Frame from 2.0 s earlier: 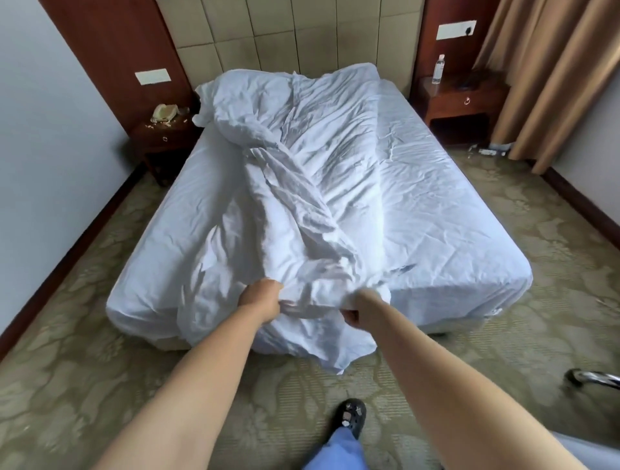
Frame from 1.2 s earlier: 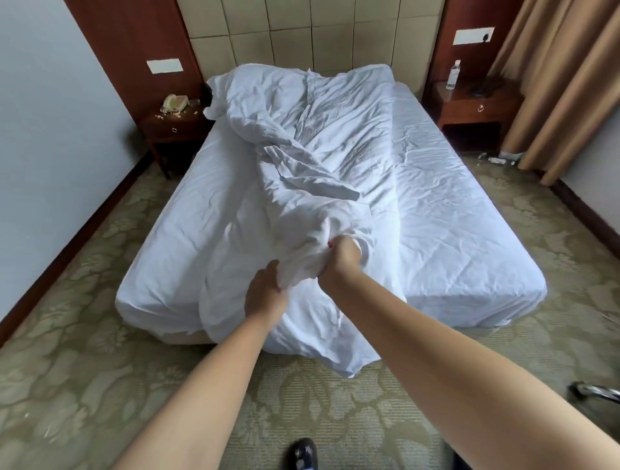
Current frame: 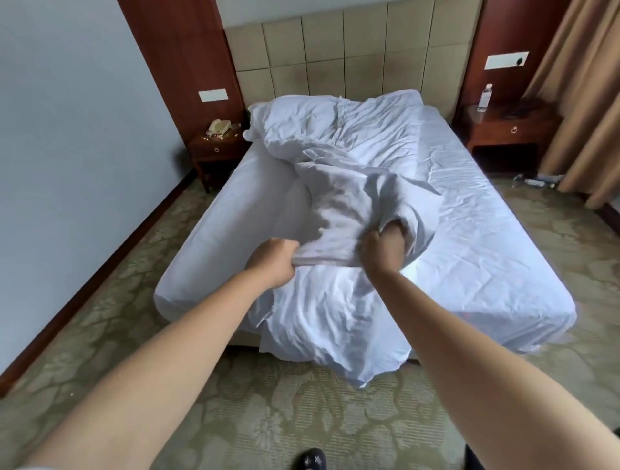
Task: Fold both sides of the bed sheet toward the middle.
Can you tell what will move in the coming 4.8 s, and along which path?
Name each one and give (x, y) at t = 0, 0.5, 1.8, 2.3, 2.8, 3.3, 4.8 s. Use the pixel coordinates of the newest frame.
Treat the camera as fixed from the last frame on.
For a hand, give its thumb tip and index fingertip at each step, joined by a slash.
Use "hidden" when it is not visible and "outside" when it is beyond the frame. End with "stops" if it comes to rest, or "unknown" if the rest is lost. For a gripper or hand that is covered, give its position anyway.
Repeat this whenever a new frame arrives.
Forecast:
white bed sheet (duvet cover): (349, 184) (345, 207) (306, 192) (313, 220) (334, 224) (333, 198) (342, 198)
left hand: (283, 260)/(292, 263) (298, 331)/(311, 335) (227, 303)/(232, 294) (233, 303)/(235, 298) (259, 302)/(252, 279) (247, 276)/(239, 273) (244, 279)/(252, 282)
right hand: (376, 231)/(374, 233) (390, 334)/(389, 332) (255, 296)/(257, 282) (234, 317)/(253, 286) (256, 268)/(255, 270) (252, 246)/(260, 243) (275, 273)/(274, 262)

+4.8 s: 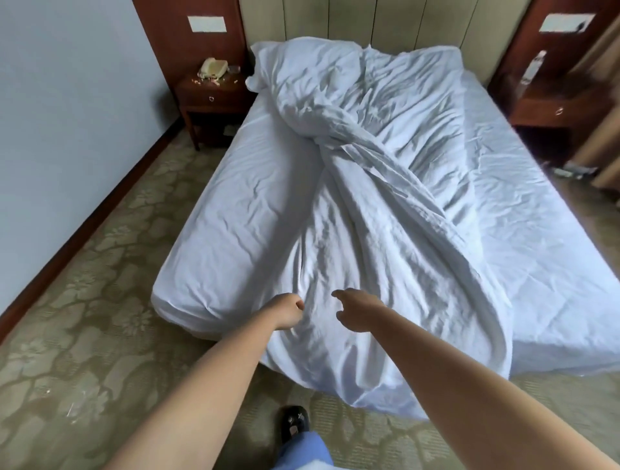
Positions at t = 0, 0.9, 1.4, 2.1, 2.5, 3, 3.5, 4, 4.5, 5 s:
white bed sheet (duvet cover): (383, 184) (383, 184) (383, 184) (383, 184) (379, 182) (397, 151) (393, 169) (398, 164) (376, 161) (376, 161)
left hand: (295, 311)/(302, 312) (375, 230)/(382, 234) (414, 224)/(416, 222) (377, 183)/(374, 181) (385, 167)/(376, 182) (479, 135)/(469, 130) (467, 182)/(475, 180) (504, 181)/(502, 175) (573, 176)/(567, 171) (608, 160)/(597, 157)
right hand: (341, 308)/(332, 288) (422, 237)/(410, 222) (458, 223)/(444, 217) (395, 192)/(395, 175) (398, 183)/(397, 166) (483, 150)/(484, 151) (491, 181)/(492, 178) (544, 180)/(544, 165) outside/(616, 163) outside

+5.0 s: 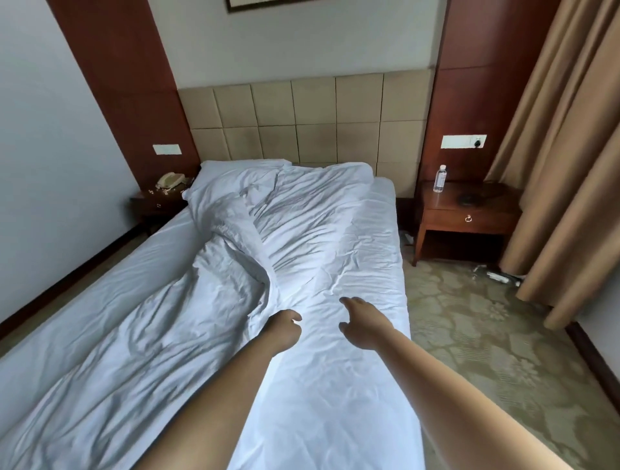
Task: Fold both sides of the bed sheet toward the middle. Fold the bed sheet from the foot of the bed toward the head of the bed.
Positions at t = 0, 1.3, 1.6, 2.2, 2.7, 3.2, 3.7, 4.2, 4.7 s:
white bed sheet (duvet cover): (232, 271) (232, 271) (232, 271) (232, 271) (232, 271) (232, 271) (249, 255) (279, 242) (296, 232)
left hand: (293, 326)/(300, 317) (363, 295)/(352, 287) (327, 264)/(321, 261) (285, 241)/(279, 242) (264, 242)/(254, 243) (263, 250)/(234, 251) (284, 238)/(283, 239) (303, 240)/(293, 237) (317, 232)/(308, 231)
right hand: (342, 320)/(341, 293) (399, 272)/(381, 258) (362, 247)/(347, 239) (306, 223)/(291, 221) (270, 220)/(255, 221) (269, 232)/(254, 231) (276, 226)/(260, 227) (316, 210)/(312, 214) (326, 207)/(311, 205)

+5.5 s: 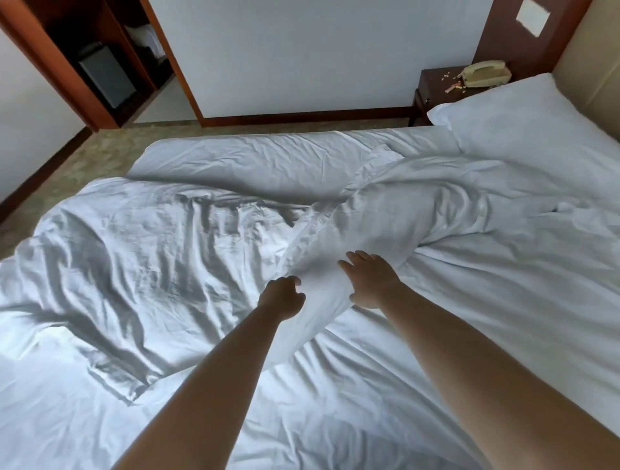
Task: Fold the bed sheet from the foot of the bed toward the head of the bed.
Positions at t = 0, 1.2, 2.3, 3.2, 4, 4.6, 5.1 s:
white bed sheet (duvet cover): (295, 271) (303, 284) (351, 301) (351, 301) (377, 304) (406, 317) (393, 327)
left hand: (299, 292)/(297, 279) (354, 328)/(363, 302) (416, 345)/(393, 313) (441, 259)/(403, 265) (546, 356)/(561, 350) outside outside
right hand: (352, 287)/(337, 255) (421, 273)/(424, 277) (500, 334)/(466, 297) (482, 273)/(451, 240) (585, 313)/(576, 302) outside outside

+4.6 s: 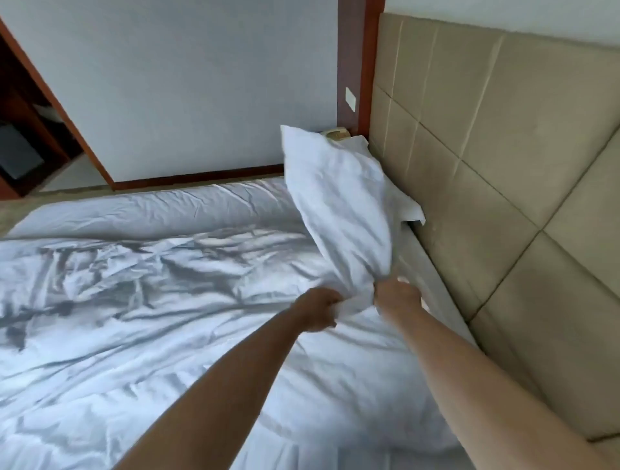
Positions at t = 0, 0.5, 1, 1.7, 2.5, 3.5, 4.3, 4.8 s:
white bed sheet (duvet cover): (232, 320) (241, 335) (241, 335) (241, 335) (286, 322) (319, 295) (290, 301) (282, 323)
left hand: (332, 322)/(340, 305) (319, 375)/(330, 356) (329, 384)/(345, 366) (341, 271)/(342, 257) (338, 237)/(339, 235) (365, 204)/(364, 206) (388, 231)/(378, 240) (352, 238)/(352, 241)
right hand: (384, 296)/(379, 290) (393, 358)/(378, 336) (397, 364)/(381, 340) (381, 262)/(377, 253) (359, 232)/(362, 232) (406, 174)/(398, 184) (387, 251)/(389, 258) (402, 252)/(405, 252)

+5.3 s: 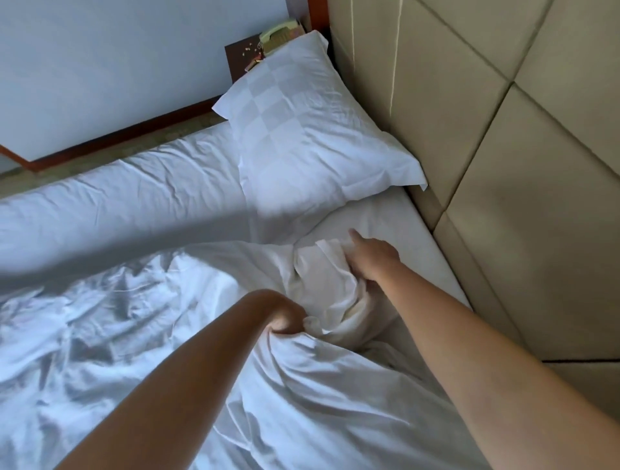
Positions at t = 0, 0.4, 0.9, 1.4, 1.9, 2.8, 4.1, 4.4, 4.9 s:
white bed sheet (duvet cover): (223, 378) (224, 390) (205, 417) outside outside outside (228, 412) (213, 450) outside
left hand: (301, 325)/(296, 329) (283, 336)/(283, 329) (322, 294)/(301, 205) (195, 346)/(201, 368) (48, 460)/outside (126, 457)/(144, 400) (345, 394)/(348, 346) (373, 395)/(366, 343) outside
right hand: (348, 252)/(345, 228) (383, 247)/(385, 253) (328, 200)/(324, 218) (351, 323)/(346, 325) (296, 381)/(302, 396) (293, 446)/(326, 323) (381, 389)/(399, 373) (425, 317)/(454, 279) outside/(488, 464)

